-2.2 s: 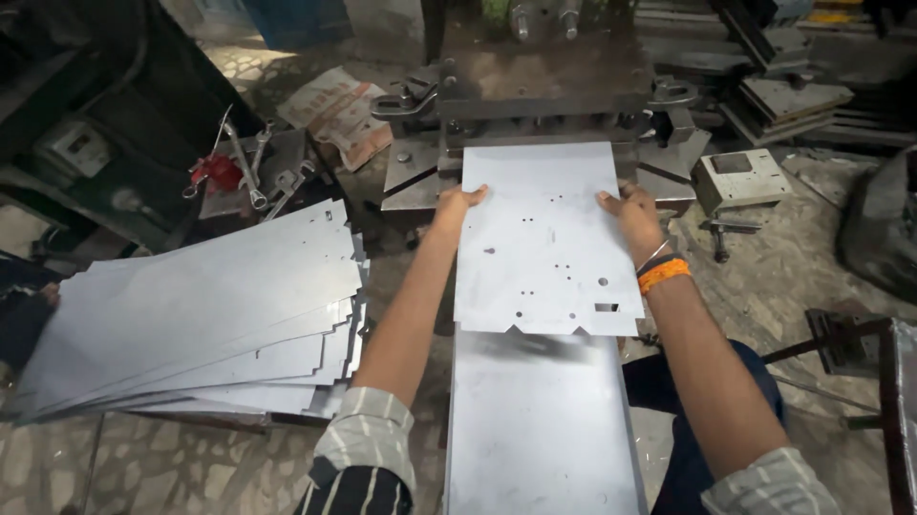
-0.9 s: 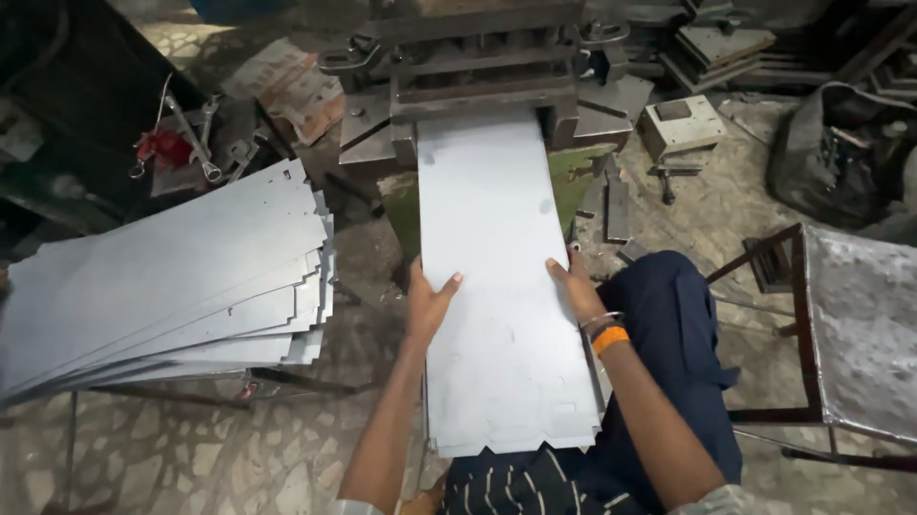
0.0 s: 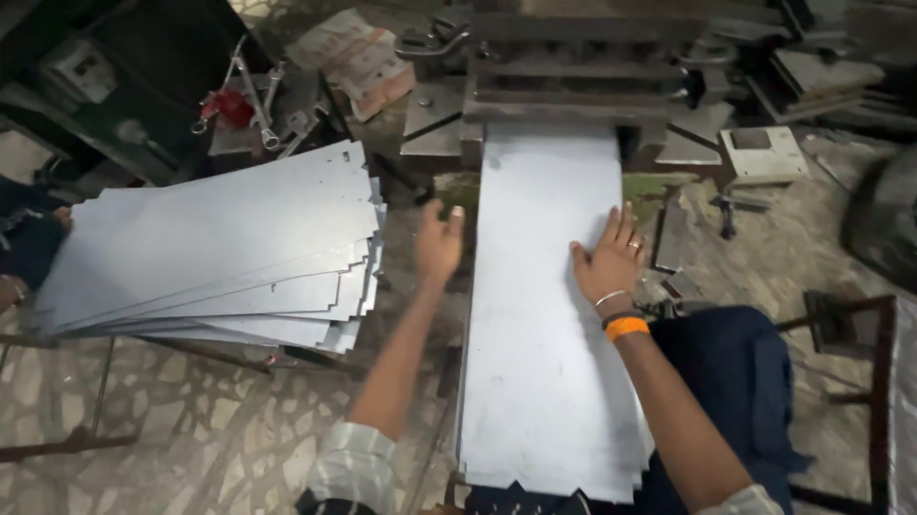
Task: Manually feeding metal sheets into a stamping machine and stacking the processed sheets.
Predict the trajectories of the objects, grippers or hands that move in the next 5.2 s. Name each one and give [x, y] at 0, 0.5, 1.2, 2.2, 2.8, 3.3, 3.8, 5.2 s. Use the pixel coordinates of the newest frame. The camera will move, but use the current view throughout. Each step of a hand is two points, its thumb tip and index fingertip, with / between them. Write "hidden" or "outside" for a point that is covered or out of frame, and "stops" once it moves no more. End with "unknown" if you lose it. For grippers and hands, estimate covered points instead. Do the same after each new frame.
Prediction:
punched grey metal sheet: [552, 290] [529, 296] stops
punched grey metal sheet: [211, 236] [159, 286] [179, 270] [446, 316] [542, 312] [579, 258] [573, 158] [571, 136]
left hand: [459, 214]/[438, 207] [341, 257]/[297, 247] [273, 296]/[261, 312] [417, 340]/[399, 323] [507, 351]/[489, 328] [530, 295]/[517, 277] [510, 157]/[505, 151] [516, 127]/[507, 133]
right hand: [574, 247]/[616, 211] [400, 266]/[412, 248] [367, 270]/[365, 277] [578, 266]/[544, 280] [644, 344]/[628, 346] [665, 306]/[665, 282] [635, 178]/[639, 164] [637, 152]/[645, 135]

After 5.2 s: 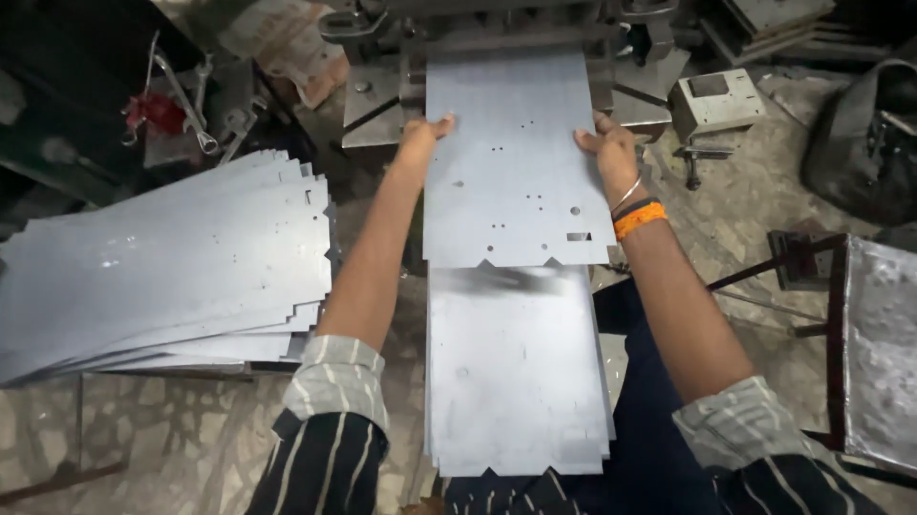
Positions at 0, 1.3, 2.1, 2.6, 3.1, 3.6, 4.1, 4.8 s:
punched grey metal sheet: [510, 122] [529, 266] [524, 293] [514, 331] stops
punched grey metal sheet: [165, 260] [165, 260] [165, 260] [165, 260] [157, 272] [246, 288] [410, 328] [534, 250]
left hand: [450, 119]/[443, 126] [450, 241]/[454, 232] [472, 264]/[427, 239] [385, 241]/[362, 230] [311, 240]/[271, 236] [242, 306]/[236, 310] [368, 317]/[350, 305] [439, 240]/[443, 242]
right hand: [576, 133]/[583, 113] [603, 257]/[601, 240] [586, 281]/[612, 245] [486, 261]/[476, 226] [352, 264]/[363, 261] [408, 276]/[406, 278] [582, 258]/[537, 277] [610, 252]/[612, 235]

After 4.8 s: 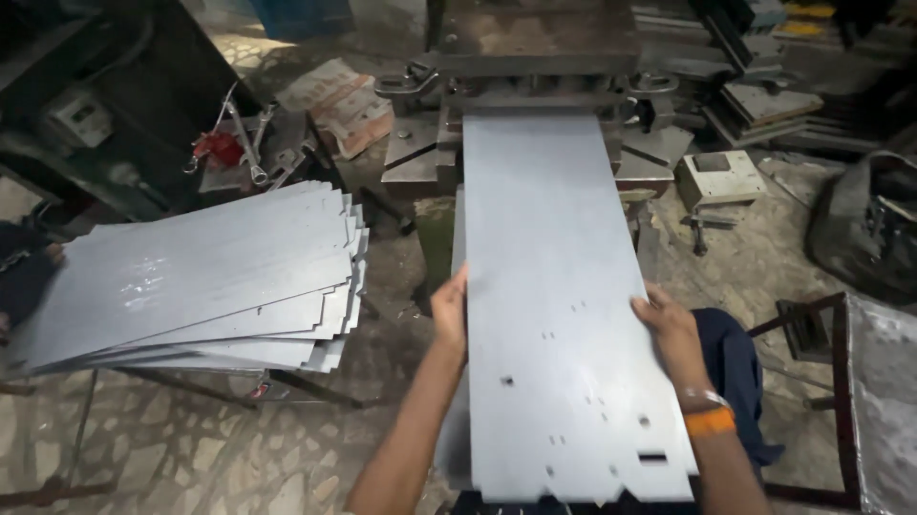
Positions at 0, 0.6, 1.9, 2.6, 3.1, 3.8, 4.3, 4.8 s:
punched grey metal sheet: [559, 289] [536, 184] [534, 183] [536, 187] [535, 232] [526, 349] [515, 340] [538, 404]
punched grey metal sheet: [193, 272] [193, 272] [193, 272] [193, 272] [193, 272] [193, 272] [193, 272] [166, 308]
left hand: [457, 273]/[460, 275] [477, 171]/[470, 168] [496, 167]/[463, 175] [487, 175]/[471, 184] [476, 213]/[469, 216] [476, 333]/[463, 315] [456, 298]/[436, 275] [302, 286]/[260, 275]
right hand: [629, 300]/[631, 283] [599, 184]/[601, 173] [591, 185]/[598, 176] [597, 182]/[608, 170] [602, 232]/[606, 217] [596, 335]/[605, 313] [543, 318]/[566, 274] [373, 305]/[386, 293]

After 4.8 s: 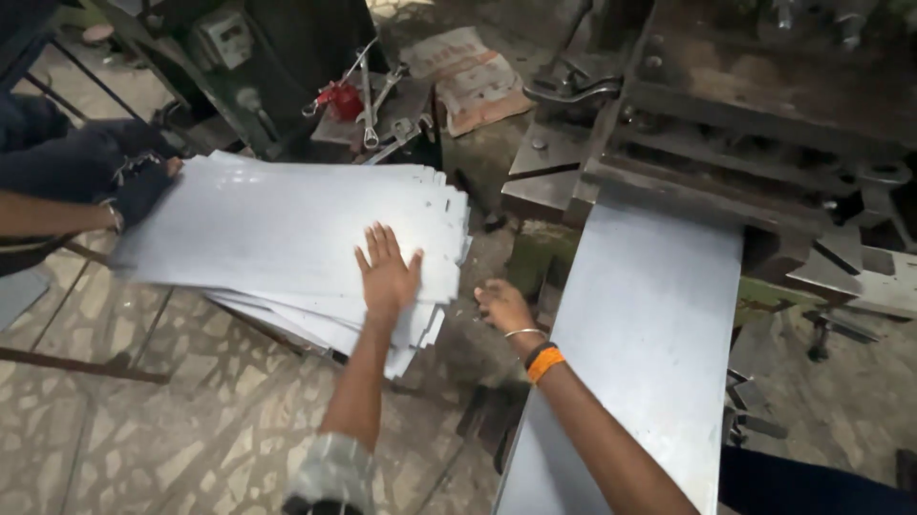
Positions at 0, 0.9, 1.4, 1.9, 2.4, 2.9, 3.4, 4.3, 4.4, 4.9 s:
punched grey metal sheet: [294, 232] [413, 314] [610, 384] [673, 373] [677, 265] [683, 246] [683, 243] [689, 234] [693, 234] [682, 233]
left hand: [421, 253]/[386, 230] [365, 351]/[352, 326] [538, 390]/[545, 353] [602, 364]/[596, 332] [612, 260]/[607, 244] [633, 226]/[621, 219] [623, 215]/[612, 219] [633, 210]/[615, 215] [630, 209]/[613, 215] [622, 207]/[607, 213]
right hand: [475, 292]/[487, 285] [600, 396]/[565, 409] [707, 431]/[707, 396] [761, 432]/[764, 409] [757, 314]/[757, 301] [751, 272]/[758, 261] [750, 267]/[760, 260] [750, 257]/[762, 250] stops

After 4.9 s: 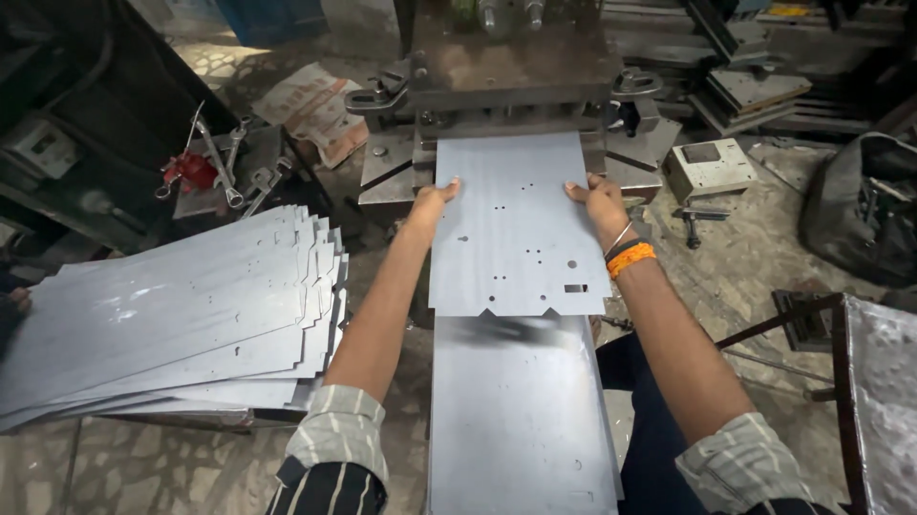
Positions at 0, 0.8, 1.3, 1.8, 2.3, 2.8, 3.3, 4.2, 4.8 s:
punched grey metal sheet: [513, 186] [516, 320] [517, 345] [503, 341] [522, 375] stops
punched grey metal sheet: [165, 298] [165, 298] [165, 298] [165, 298] [165, 298] [80, 345] [67, 355] [183, 413] [479, 361]
left hand: [459, 182]/[452, 191] [474, 292]/[466, 277] [477, 301]/[469, 294] [473, 297]/[443, 279] [269, 269]/[250, 258] [268, 310]/[233, 306] [280, 315]/[239, 315] [222, 396]/[234, 383] [431, 379]/[432, 362]
right hand: [572, 186]/[580, 176] [578, 286]/[587, 266] [573, 299]/[581, 285] [554, 288]/[579, 275] [393, 305]/[389, 286] [333, 325]/[345, 313] [343, 323]/[346, 317] [389, 379]/[387, 409] [564, 347]/[572, 366]

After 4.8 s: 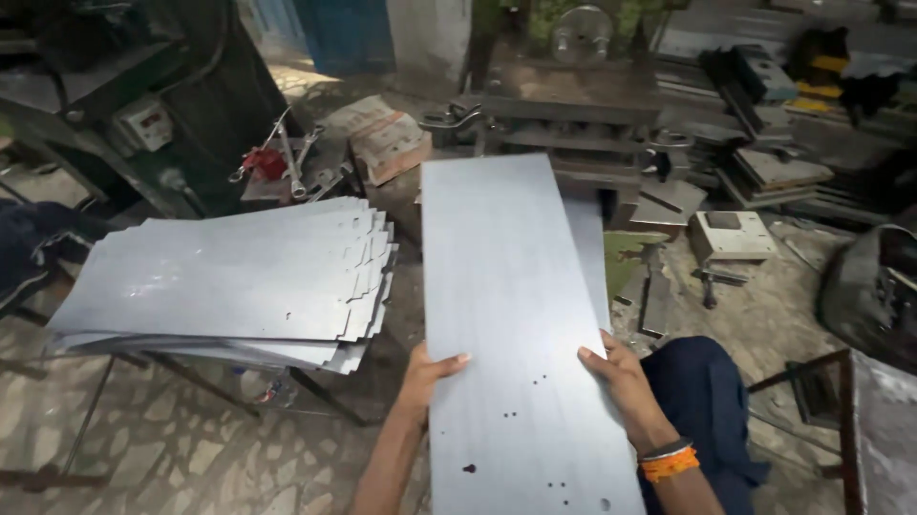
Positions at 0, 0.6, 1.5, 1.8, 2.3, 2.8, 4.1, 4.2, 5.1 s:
punched grey metal sheet: [516, 336] [562, 316] [558, 206] [558, 203] [557, 207] [563, 206] [560, 208] [560, 209] [560, 226]
left hand: [458, 363]/[459, 350] [510, 323]/[504, 312] [505, 206]/[497, 201] [506, 201]/[500, 200] [507, 204]/[500, 200] [510, 203]/[502, 202] [512, 200]/[499, 200] [515, 204]/[499, 204] [512, 216]/[497, 205]
right hand: [585, 351]/[589, 371] [626, 330]/[627, 314] [607, 221]/[612, 215] [606, 213]/[612, 202] [607, 213]/[611, 204] [613, 215]/[616, 206] [609, 217]/[614, 209] stops

